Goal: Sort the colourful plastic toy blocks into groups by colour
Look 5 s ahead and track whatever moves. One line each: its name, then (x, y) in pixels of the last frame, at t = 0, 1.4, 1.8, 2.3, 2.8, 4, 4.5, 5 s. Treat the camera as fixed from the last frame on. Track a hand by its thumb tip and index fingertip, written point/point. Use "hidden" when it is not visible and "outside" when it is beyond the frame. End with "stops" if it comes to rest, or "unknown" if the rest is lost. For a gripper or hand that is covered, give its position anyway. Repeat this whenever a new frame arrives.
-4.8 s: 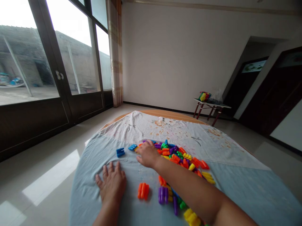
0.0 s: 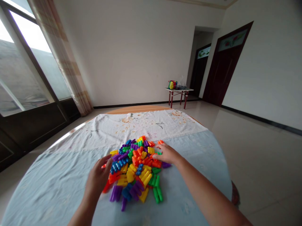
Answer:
pile of colourful toy blocks: (134, 169) (129, 174) (130, 169) (128, 165) (127, 166) (127, 170) stops
right hand: (154, 157)/(155, 148) (140, 189)/(137, 162) (140, 195)/(137, 162) (148, 149)/(151, 142) (146, 157)/(149, 148) (158, 151)/(156, 155) (159, 150)/(156, 156) (157, 156)/(159, 165)

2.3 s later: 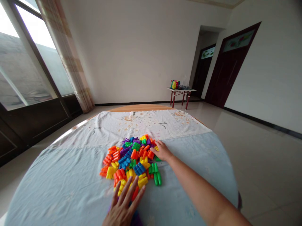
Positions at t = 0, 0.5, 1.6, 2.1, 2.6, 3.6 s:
green toy block: hidden hidden (154, 159) (154, 159) (154, 159) (161, 154)
left hand: (139, 220)/(145, 189) (130, 178)/(129, 161) (96, 171)/(102, 171) (97, 169)/(102, 171) (102, 167)/(103, 174) (103, 166)/(102, 175)
right hand: (152, 148)/(154, 142) (150, 156)/(152, 147) (162, 151)/(159, 154) (163, 149)/(160, 155) (161, 155)/(163, 164) (166, 155)/(165, 152)

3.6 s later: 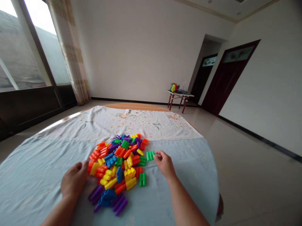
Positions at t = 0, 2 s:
green toy block: (151, 156) (161, 136)
right hand: (155, 156)/(155, 154) (151, 146)/(149, 144)

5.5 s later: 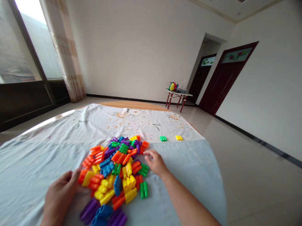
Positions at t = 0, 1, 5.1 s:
green toy block: (144, 169) (146, 167) (166, 139)
orange toy block: (136, 167) (136, 167) (158, 155)
right hand: (147, 157)/(144, 154) (144, 172)/(144, 158) (160, 159)/(157, 154)

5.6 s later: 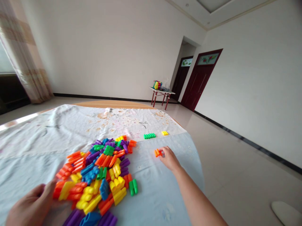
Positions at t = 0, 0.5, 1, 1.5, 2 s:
orange toy block: (159, 153) (156, 156) stops
orange toy block: (106, 161) (106, 161) (106, 161) (106, 162) (127, 155)
orange toy block: (101, 160) (101, 160) (101, 160) (101, 162) (122, 156)
right hand: (161, 157)/(158, 152) (161, 161)/(157, 156) (151, 158)/(147, 155) (101, 169)/(102, 159) (125, 161)/(123, 154)

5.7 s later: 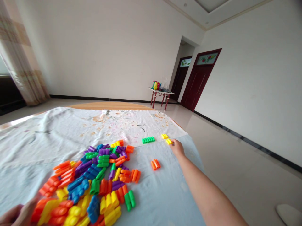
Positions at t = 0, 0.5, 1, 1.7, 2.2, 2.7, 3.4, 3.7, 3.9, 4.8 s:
orange toy block: (135, 176) (135, 176) (135, 176) (132, 176) (133, 178) (134, 176) (140, 187) (164, 158) (167, 160) (165, 160)
right hand: (171, 145)/(170, 142) (170, 145)/(166, 139) (138, 176)/(132, 172) (129, 183)/(125, 176) (130, 185)/(125, 178) (140, 177)/(135, 168) (140, 198)/(138, 186) (163, 165)/(162, 159) (166, 164)/(166, 159) (165, 161)/(165, 158)

